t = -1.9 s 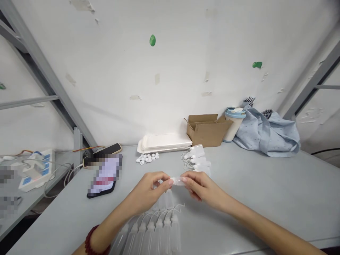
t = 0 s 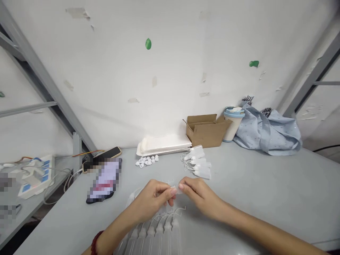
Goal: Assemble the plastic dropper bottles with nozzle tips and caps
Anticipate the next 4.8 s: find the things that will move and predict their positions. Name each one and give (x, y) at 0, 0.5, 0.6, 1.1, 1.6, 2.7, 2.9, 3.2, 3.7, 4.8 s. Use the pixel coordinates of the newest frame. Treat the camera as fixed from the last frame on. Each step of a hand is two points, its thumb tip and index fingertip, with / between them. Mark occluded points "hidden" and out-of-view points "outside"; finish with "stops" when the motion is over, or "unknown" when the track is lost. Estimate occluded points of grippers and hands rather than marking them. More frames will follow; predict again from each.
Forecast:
translucent dropper bottle: (177, 191) (181, 192) (181, 190) (192, 162) (198, 155) hidden hidden hidden hidden hidden
translucent dropper bottle: (176, 237) (176, 237) (176, 237) (176, 237) (176, 237) (182, 243) (190, 236) (192, 227) (190, 224) (183, 195)
small white cap: hidden hidden hidden hidden hidden hidden hidden (153, 169) (155, 170) (172, 189)
left hand: (177, 188)/(173, 208) (179, 192)/(176, 208) (175, 187)/(173, 201) (148, 167)/(153, 165) (152, 170)/(155, 172) (152, 171)/(154, 173) (152, 171)/(154, 172) (153, 171)/(155, 169) (154, 172)/(156, 171) (177, 193)/(172, 190)
right hand: (179, 184)/(184, 197) (178, 182)/(185, 199) (180, 179)/(187, 194) (191, 158)/(198, 170) (195, 154)/(194, 154) (182, 244)/(179, 248) (183, 236)/(186, 242) (189, 219)/(192, 226) (183, 238)/(187, 212) (179, 196)/(176, 199)

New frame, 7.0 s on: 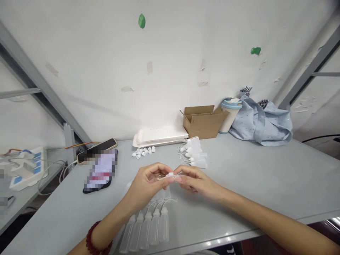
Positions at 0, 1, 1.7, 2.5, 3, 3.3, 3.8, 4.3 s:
translucent dropper bottle: (177, 178) (178, 180) (178, 187) (179, 182) (180, 185) (182, 185) (175, 177) (177, 177)
small white cap: (170, 176) (171, 178) (174, 186) (174, 181) (174, 184) (176, 184) (168, 176) (169, 178)
left hand: (174, 177)/(172, 176) (175, 182)/(174, 179) (177, 190)/(178, 190) (177, 184)/(177, 185) (176, 184)/(176, 188) (175, 188)/(179, 187) (173, 175)/(170, 188) (173, 180)/(168, 191)
right hand: (175, 178)/(175, 182) (175, 176)/(177, 181) (175, 189)/(179, 186) (175, 179)/(182, 184) (177, 182)/(182, 185) (176, 169)/(182, 180) (179, 181)/(175, 176) (180, 178)/(175, 175)

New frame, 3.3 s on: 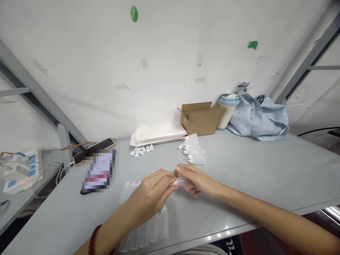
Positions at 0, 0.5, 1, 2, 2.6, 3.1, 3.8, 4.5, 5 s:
translucent dropper bottle: (181, 182) (174, 174) (175, 175) (176, 166) (192, 151) (192, 153) hidden hidden hidden
translucent dropper bottle: hidden hidden hidden (166, 187) (166, 187) (166, 187) (166, 186) (182, 166) (174, 175)
small white cap: (175, 182) (167, 174) (168, 176) (170, 167) hidden hidden hidden hidden hidden
small white cap: hidden hidden hidden hidden hidden (138, 158) (146, 154) (157, 162) (163, 167)
left hand: (174, 185)/(178, 184) (172, 173)/(169, 186) (172, 178)/(167, 189) (160, 169)/(160, 169) (138, 157)/(142, 156) (137, 162)/(139, 164) (149, 155)/(152, 153) (160, 164)/(158, 162) (165, 168)/(165, 165)
right hand: (174, 167)/(180, 178) (177, 179)/(173, 173) (178, 175)/(174, 173) (177, 164)/(178, 166) (195, 154)/(194, 155) (197, 157)/(196, 158) (170, 190)/(165, 191) (179, 171)/(179, 172) (174, 173)/(178, 172)

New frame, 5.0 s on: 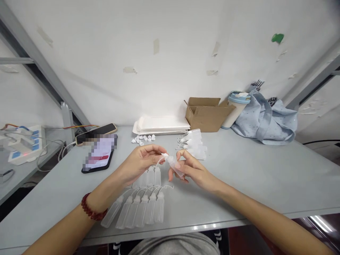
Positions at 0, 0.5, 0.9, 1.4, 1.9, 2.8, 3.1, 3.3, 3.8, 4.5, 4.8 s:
translucent dropper bottle: (175, 165) (173, 166) (175, 167) (175, 168) (176, 171) (180, 166) (180, 168) (179, 169) (182, 181) (180, 163) (179, 168)
small white cap: (165, 156) (166, 163) (167, 165) (170, 168) (170, 170) (176, 165) (176, 167) (176, 168) (180, 181) (173, 165) (174, 168)
left hand: (167, 158)/(167, 155) (170, 163)/(166, 163) (169, 167)/(167, 165) (173, 164)/(174, 168) (173, 168)/(168, 180) (174, 165)/(177, 168) (175, 164)/(173, 171) (178, 167)/(176, 177) (179, 179)/(173, 186) (177, 166)/(170, 177) (174, 171)/(166, 178)
right hand: (175, 163)/(179, 163) (174, 168)/(177, 166) (173, 163)/(177, 163) (171, 165)/(174, 174) (172, 170)/(172, 174) (176, 170)/(176, 170) (177, 171)/(178, 174) (177, 173)/(178, 175) (182, 186)/(185, 185) (178, 165)/(177, 167) (177, 159)/(189, 168)

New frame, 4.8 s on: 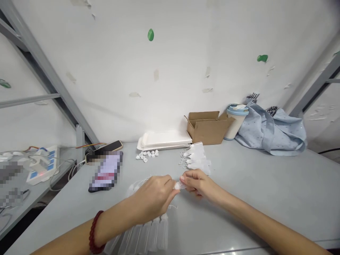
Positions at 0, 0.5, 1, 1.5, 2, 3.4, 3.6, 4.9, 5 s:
translucent dropper bottle: (182, 185) (184, 179) (185, 177) (185, 169) (198, 150) hidden hidden hidden hidden
translucent dropper bottle: (163, 234) (163, 234) (163, 234) (163, 234) (163, 234) (165, 225) (170, 221) (175, 188) (176, 189)
small white cap: (177, 186) (179, 180) (181, 179) (180, 170) hidden hidden hidden hidden hidden
small white cap: hidden hidden hidden hidden hidden (157, 172) (158, 173) (168, 180) (168, 180)
left hand: (176, 188)/(169, 196) (180, 183)/(174, 190) (183, 181)/(174, 191) (169, 174)/(170, 168) (153, 156)/(153, 156) (157, 172)/(155, 173) (158, 174)/(156, 174) (170, 181)/(168, 182) (170, 181)/(168, 183)
right hand: (178, 176)/(191, 185) (182, 169)/(192, 181) (183, 164)/(190, 179) (187, 159)/(192, 170) (196, 150)/(198, 149) (164, 251)/(170, 244) (167, 241)/(175, 236) (178, 194)/(181, 191) (176, 190)/(181, 188)

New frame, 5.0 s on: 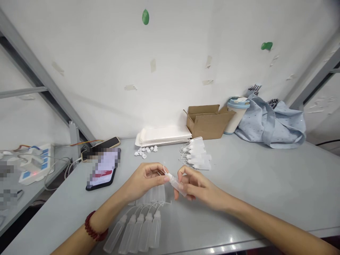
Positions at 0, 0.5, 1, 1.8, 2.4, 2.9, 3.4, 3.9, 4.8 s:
translucent dropper bottle: (177, 185) (179, 181) (179, 180) (178, 180) (177, 178) (178, 179) (177, 178) (199, 143) (179, 151)
small white cap: (168, 176) (170, 176) (170, 178) (172, 179) (171, 178) (172, 179) (172, 178) (191, 140) (172, 151)
left hand: (171, 177)/(169, 179) (171, 175)/(169, 183) (172, 176)/(171, 188) (174, 178)/(169, 193) (173, 179)/(173, 187) (173, 181)/(171, 188) (173, 180)/(168, 192) (142, 157)/(148, 156) (161, 151)/(163, 153)
right hand: (178, 187)/(182, 184) (179, 175)/(179, 175) (179, 173)/(181, 174) (178, 177)/(179, 175) (177, 172)/(179, 186) (177, 170)/(189, 183) (177, 170)/(189, 183) (197, 142)/(194, 146) (183, 152)/(176, 148)

